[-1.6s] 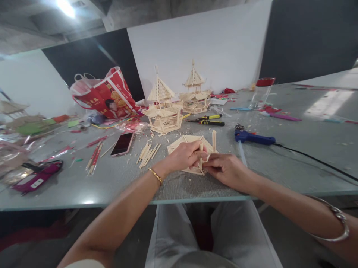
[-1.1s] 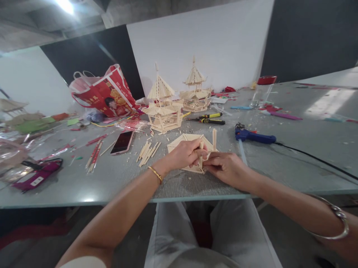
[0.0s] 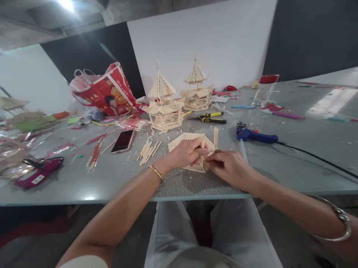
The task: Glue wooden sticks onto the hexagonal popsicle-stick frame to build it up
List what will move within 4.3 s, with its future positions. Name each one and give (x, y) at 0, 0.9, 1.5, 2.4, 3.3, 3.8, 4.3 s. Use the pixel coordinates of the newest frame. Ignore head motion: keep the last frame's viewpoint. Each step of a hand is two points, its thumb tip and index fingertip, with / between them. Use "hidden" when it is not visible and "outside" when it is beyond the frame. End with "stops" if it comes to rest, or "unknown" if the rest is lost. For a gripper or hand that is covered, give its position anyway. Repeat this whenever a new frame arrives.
left hand: (209, 151)/(206, 154) (209, 151)/(206, 154) (209, 150)/(207, 154) (209, 151)/(207, 154) (209, 150)/(207, 153) (209, 152)/(207, 154) (211, 151)/(211, 144)

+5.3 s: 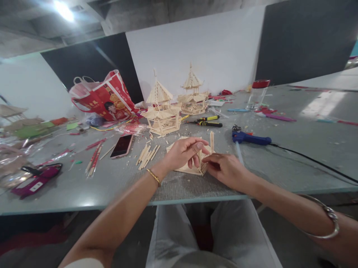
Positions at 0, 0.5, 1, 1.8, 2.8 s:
short wooden stick post: (200, 158) (200, 157) (200, 157) (200, 157) (200, 151)
right hand: (211, 165)/(202, 166) (212, 163)/(202, 162) (212, 163)/(201, 161) (212, 163)/(201, 162) (260, 133)/(256, 126)

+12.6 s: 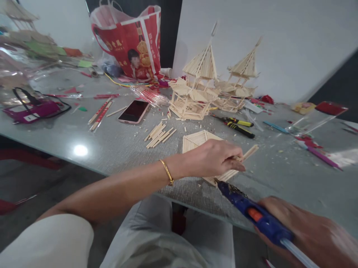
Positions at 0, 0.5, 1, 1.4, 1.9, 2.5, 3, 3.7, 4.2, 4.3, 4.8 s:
blue hot glue gun: (252, 212) (264, 207) (294, 208) (278, 149) (281, 150) (285, 159) stops
left hand: (247, 168)/(236, 168) (246, 167)/(237, 166) (249, 166)/(240, 162) (253, 158)/(241, 149) (239, 141)/(231, 135) (242, 144)/(238, 141) (248, 144)/(240, 148) (245, 158)/(242, 157) (241, 156)/(243, 157) (242, 155)/(243, 157) (250, 159)/(246, 157)
right hand: (268, 231)/(261, 233) (263, 218)/(273, 226) (296, 206)/(288, 203) (280, 153)/(276, 153) (276, 156)/(277, 152) (244, 172)/(239, 162) (226, 171)/(223, 162) (221, 173)/(218, 174) (222, 169)/(221, 177) (222, 169)/(221, 177) (225, 169)/(216, 173)

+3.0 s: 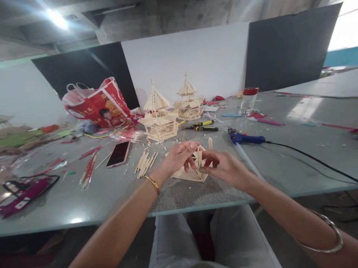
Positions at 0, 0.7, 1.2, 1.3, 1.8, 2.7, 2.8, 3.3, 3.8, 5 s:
left hand: (198, 143)/(203, 147) (202, 153)/(204, 153) (200, 153)/(205, 153) (200, 152)/(205, 152) (204, 153)/(207, 151) (207, 153)/(206, 159) stops
right hand: (200, 168)/(197, 163) (200, 172)/(200, 173) (199, 168)/(202, 175) (199, 168)/(202, 175) (201, 167)/(198, 173) (200, 170)/(197, 174) (200, 169)/(197, 175) (201, 169)/(197, 175) (202, 170)/(197, 175) (205, 171)/(199, 179)

